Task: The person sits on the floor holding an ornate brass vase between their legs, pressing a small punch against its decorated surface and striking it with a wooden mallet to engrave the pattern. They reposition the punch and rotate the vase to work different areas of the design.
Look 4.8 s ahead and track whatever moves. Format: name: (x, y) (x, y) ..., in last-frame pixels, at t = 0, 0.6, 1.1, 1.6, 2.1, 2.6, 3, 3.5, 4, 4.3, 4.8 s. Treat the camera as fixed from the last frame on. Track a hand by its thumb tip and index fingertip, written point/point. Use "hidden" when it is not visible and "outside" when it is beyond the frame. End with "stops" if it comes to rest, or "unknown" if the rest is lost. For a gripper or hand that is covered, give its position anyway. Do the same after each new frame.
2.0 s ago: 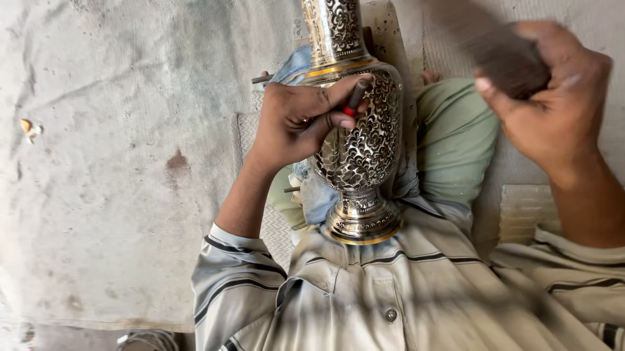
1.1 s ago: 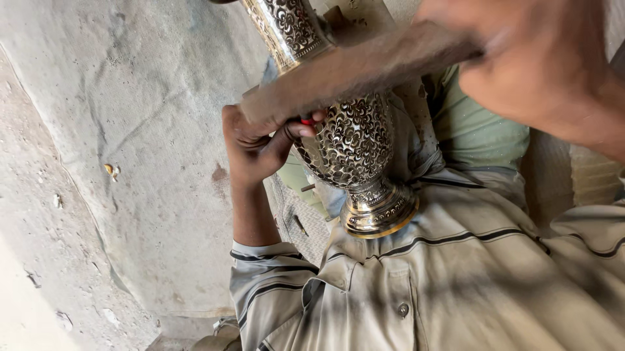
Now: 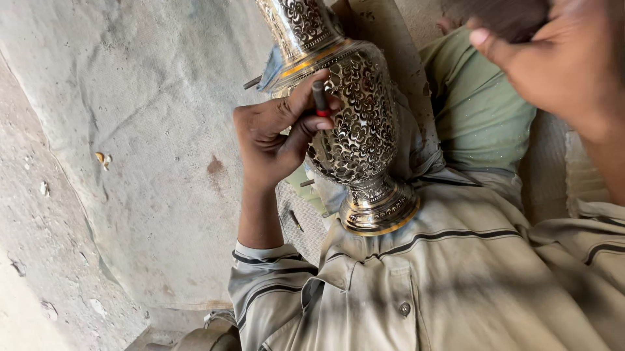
small metal punch with red band: (321, 106) (313, 106) (309, 107) (302, 109) (306, 105) (305, 103) (303, 109) (316, 94) (339, 93) (330, 80) (322, 82)
flat wooden mallet stick: (503, 15) (433, 44) (371, 32) outside (378, 20) outside outside (415, 3) (415, 23) (431, 12) outside
left hand: (330, 117)/(320, 75) (328, 113)/(306, 72) (319, 113)/(291, 79) (313, 115)/(287, 79) (315, 110)/(290, 76) (317, 109)/(295, 72) (311, 112)/(295, 77) (325, 105)/(300, 62) (340, 104)/(343, 53) (333, 100)/(330, 44) (328, 94)/(297, 51)
right hand: (488, 44)/(475, 28) (486, 51)/(471, 27) (430, 19)/(430, 7) (435, 3)/outside (452, 11)/outside (436, 14)/outside (435, 11)/outside outside (464, 6)/outside (492, 26)/outside outside

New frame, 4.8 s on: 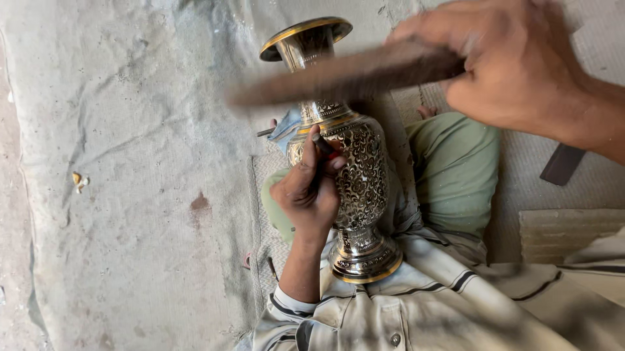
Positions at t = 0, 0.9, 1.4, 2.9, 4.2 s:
flat wooden mallet stick: (381, 70) (336, 41) (375, 97) (404, 59) (356, 80)
left hand: (330, 160)/(315, 127) (331, 156)/(314, 132) (332, 156)/(311, 128) (328, 153)/(307, 120) (320, 153)/(301, 123)
right hand: (429, 77)/(408, 47) (414, 96)/(385, 58) (415, 92)/(374, 61) (435, 78)/(411, 36) (413, 75)/(384, 54)

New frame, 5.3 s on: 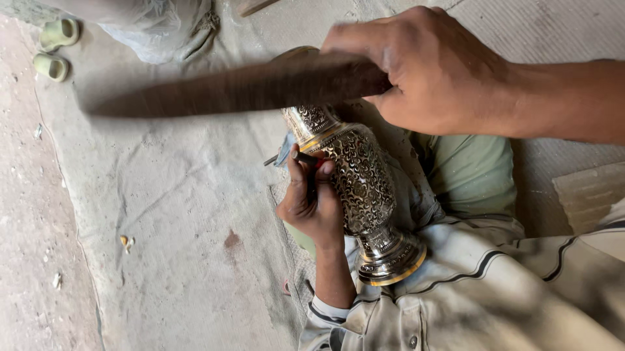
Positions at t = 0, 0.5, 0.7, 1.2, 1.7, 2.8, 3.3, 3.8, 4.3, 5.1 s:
small metal punch with red band: (314, 161) (306, 163) (303, 164) (300, 170) (301, 170) (299, 172) (302, 173) (302, 173) (301, 173) (305, 153)
flat wooden mallet stick: (273, 86) (369, 108) (351, 86) (296, 96) (331, 114) (325, 103) (330, 90) (345, 111) (323, 104) (369, 89)
left hand: (316, 168)/(295, 145) (314, 168)/(287, 146) (312, 169)/(286, 147) (313, 172)/(289, 155) (311, 173)/(294, 157) (311, 176)/(288, 155) (312, 175)/(305, 164) (312, 176)/(302, 163) (310, 177)/(298, 162) (318, 160)/(293, 132)
right hand: (379, 87)/(339, 68) (411, 113)/(388, 95) (380, 94)/(364, 70) (366, 93)/(324, 88) (368, 100)/(327, 86) (377, 96)/(347, 80) (388, 97)/(351, 87) (389, 95)/(365, 93) (394, 97)/(369, 86) (403, 86)/(370, 71)

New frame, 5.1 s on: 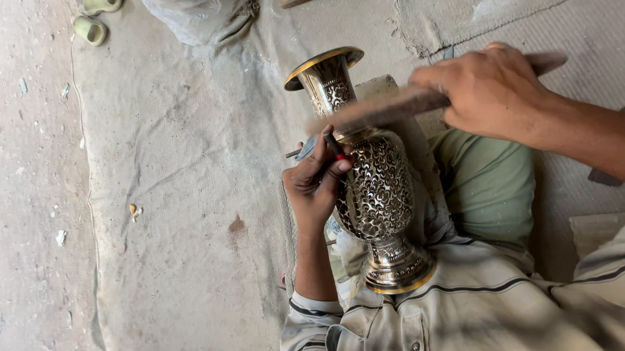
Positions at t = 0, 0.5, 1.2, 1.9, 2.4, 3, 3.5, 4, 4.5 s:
small metal punch with red band: (337, 152) (338, 157) (330, 155) (324, 157) (324, 156) (324, 158) (324, 157) (343, 150) (368, 165)
flat wooden mallet stick: (410, 100) (387, 101) (349, 55) (374, 88) (372, 88) (374, 95) (376, 93) (427, 98) (435, 145)
left hand: (348, 161)/(329, 130) (347, 165)/(328, 137) (340, 162)/(316, 136) (336, 163)/(315, 135) (336, 163)/(314, 134) (335, 163)/(317, 135) (337, 164)/(320, 137) (354, 162)/(344, 128) (363, 176)/(378, 151)
right hand: (445, 103)/(415, 83) (427, 92)/(401, 74) (397, 83)/(382, 63) (406, 79)/(381, 70) (419, 81)/(383, 76) (413, 82)/(382, 65) (421, 86)/(386, 72) (463, 119)/(460, 95) (456, 167)/(458, 140)

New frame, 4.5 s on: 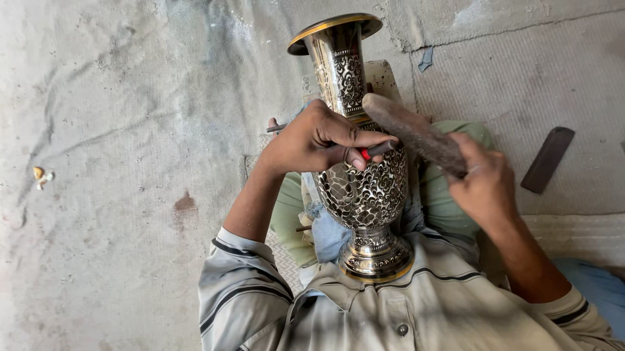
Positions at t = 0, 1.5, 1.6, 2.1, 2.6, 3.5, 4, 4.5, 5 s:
small metal punch with red band: (372, 151) (374, 154) (379, 154) (377, 154) (380, 153) (379, 143) (382, 147) (393, 144) (389, 150)
flat wooden mallet stick: (425, 139) (461, 152) (564, 145) (467, 151) (558, 136) (474, 136) (460, 137) (439, 133) (459, 150)
left hand: (362, 163)/(389, 137) (357, 157)/(392, 143) (352, 159)/(388, 146) (365, 166)/(396, 145) (368, 169)/(402, 144) (369, 161)/(398, 135) (369, 162)/(400, 137) (381, 161)/(414, 136) (380, 163)/(412, 146)
right hand: (441, 163)/(449, 136) (474, 151)/(477, 144) (472, 147)/(484, 137) (476, 154)/(483, 143) (469, 152)/(486, 141) (460, 147)/(477, 130) (463, 144)/(477, 128) (448, 158)/(457, 133) (452, 151)/(466, 138)

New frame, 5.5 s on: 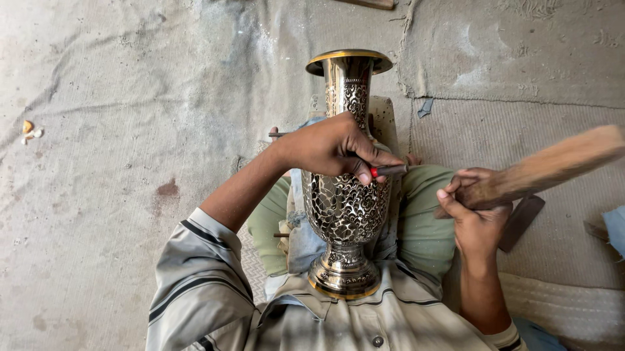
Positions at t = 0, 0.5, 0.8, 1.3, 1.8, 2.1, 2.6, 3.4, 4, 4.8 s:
ornate engraved brass vase: (347, 184) (347, 184) (347, 184) (347, 184) (347, 184) (347, 184) (347, 184) (354, 188) (350, 194) (353, 200)
small metal punch with red band: (382, 171) (382, 170) (383, 170) (383, 170) (383, 170) (383, 170) (379, 170) (349, 212) (347, 215) (343, 222)
flat wooden mallet stick: (527, 175) (447, 182) (520, 176) (446, 180) (508, 172) (450, 184) (517, 183) (406, 211) (433, 226) (394, 212)
left hand: (370, 185)/(401, 165) (370, 183)/(401, 164) (371, 185)/(403, 164) (371, 184)/(401, 166) (369, 185)/(403, 166) (369, 183)/(402, 167) (366, 181)/(394, 169) (345, 223)/(356, 195) (344, 220)/(360, 207) (338, 219)/(356, 209)
right hand: (441, 191)/(454, 175) (443, 191)/(455, 178) (442, 193)/(453, 181) (438, 197)/(449, 181) (441, 196)/(452, 177) (446, 195)/(457, 181) (441, 198)/(454, 192) (409, 242)/(431, 229) (425, 233)/(434, 231) (428, 244)/(428, 228)

